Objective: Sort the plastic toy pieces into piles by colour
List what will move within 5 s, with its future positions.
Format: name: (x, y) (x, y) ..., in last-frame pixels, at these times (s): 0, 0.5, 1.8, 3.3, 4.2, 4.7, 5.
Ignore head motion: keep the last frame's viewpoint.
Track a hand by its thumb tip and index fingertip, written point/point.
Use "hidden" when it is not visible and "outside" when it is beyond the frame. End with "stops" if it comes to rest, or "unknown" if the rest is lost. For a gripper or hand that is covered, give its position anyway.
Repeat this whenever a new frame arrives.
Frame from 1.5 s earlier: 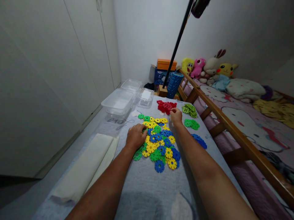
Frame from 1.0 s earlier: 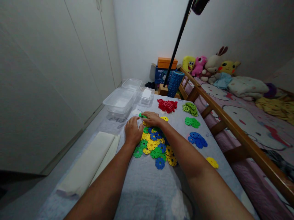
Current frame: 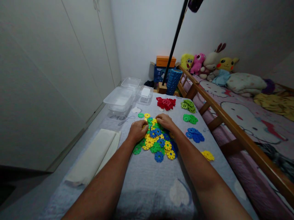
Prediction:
yellow snowflake disc: hidden hidden hidden (167, 145) (188, 143) (213, 160) (213, 161)
left hand: (147, 126)/(148, 126) (145, 125)/(146, 122) (150, 126)/(150, 122) (158, 156)/(153, 136) (152, 145)/(147, 132) (149, 142)/(146, 133) (148, 141)/(145, 133)
right hand: (157, 120)/(155, 120) (156, 123)/(150, 120) (163, 142)/(165, 129) (167, 145)/(166, 141) (189, 141)/(187, 140) (215, 162)/(213, 161) unknown

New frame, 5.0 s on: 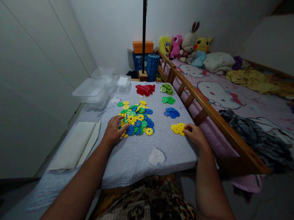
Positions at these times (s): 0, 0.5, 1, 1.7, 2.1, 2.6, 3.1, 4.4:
yellow snowflake disc: (149, 131) (149, 131) (150, 132) (185, 127) (184, 128) (184, 127) hidden hidden
blue snowflake disc: hidden hidden hidden (150, 124) (150, 124) (150, 124) (151, 124) (166, 114)

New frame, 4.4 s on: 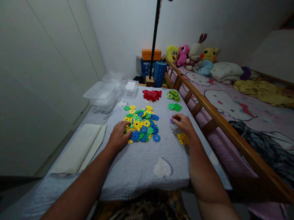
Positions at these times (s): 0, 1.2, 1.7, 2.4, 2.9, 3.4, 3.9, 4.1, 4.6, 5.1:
blue snowflake disc: (157, 138) (179, 120) (180, 120) (182, 120) (182, 120) hidden hidden hidden hidden hidden
blue snowflake disc: (155, 129) (155, 129) (155, 129) (155, 129) (157, 128) (180, 117) (183, 120) (182, 120) (182, 120) hidden
right hand: (173, 120)/(172, 120) (179, 119)/(180, 120) (183, 120)/(182, 119) (155, 132)/(154, 127) (159, 129)/(158, 126) (181, 116)/(182, 116) (186, 120)/(186, 119) (182, 117)/(181, 117) (156, 130)/(156, 127) (161, 127)/(162, 126)

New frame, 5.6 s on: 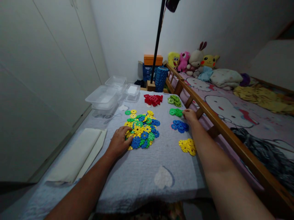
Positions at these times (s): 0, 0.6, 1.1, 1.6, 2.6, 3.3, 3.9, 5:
blue snowflake disc: (157, 123) (157, 123) (156, 122) (158, 123) (177, 124) (178, 125) hidden hidden
blue snowflake disc: hidden hidden hidden hidden (155, 123) (154, 123) (158, 126) (182, 124)
right hand: (181, 113)/(183, 112) (182, 112)/(182, 110) (158, 123)/(156, 121) (160, 124)/(160, 122) (180, 125)/(178, 124) (157, 126)/(152, 120) (158, 128)/(157, 125) (185, 122)/(182, 121)

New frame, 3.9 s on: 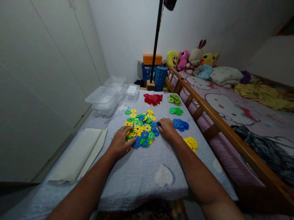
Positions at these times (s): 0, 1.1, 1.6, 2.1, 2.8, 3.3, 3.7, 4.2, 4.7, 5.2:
blue snowflake disc: (158, 125) (182, 122) (182, 123) (182, 123) (182, 123) hidden hidden hidden hidden hidden
blue snowflake disc: hidden (154, 124) (154, 124) (154, 124) (157, 125) (169, 122) (176, 123) stops
right hand: (158, 127)/(157, 124) (185, 121)/(182, 120) (168, 122)/(165, 120) (157, 127)/(152, 121) (158, 129)/(153, 123) (171, 121)/(169, 120) (178, 121)/(176, 120) (172, 121)/(169, 120) (157, 126)/(151, 119) (159, 125)/(156, 122)

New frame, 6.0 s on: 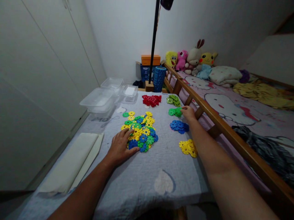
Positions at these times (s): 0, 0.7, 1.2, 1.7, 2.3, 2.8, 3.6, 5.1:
yellow snowflake disc: (149, 114) (149, 114) (149, 114) (149, 114) (150, 116) (148, 117) (154, 121) hidden
left hand: (137, 147)/(134, 131) (137, 149)/(134, 131) (138, 152)/(135, 132) (138, 149)/(135, 132) (137, 146)/(134, 132) (138, 145)/(134, 132) (137, 144)/(134, 132) (134, 129)/(130, 122)
right hand: (181, 111)/(181, 109) (179, 112)/(179, 110) (179, 111)/(177, 108) (153, 117)/(150, 113) (151, 118)/(148, 115) (151, 120)/(148, 115) (154, 122)/(154, 119) (154, 129)/(152, 126)

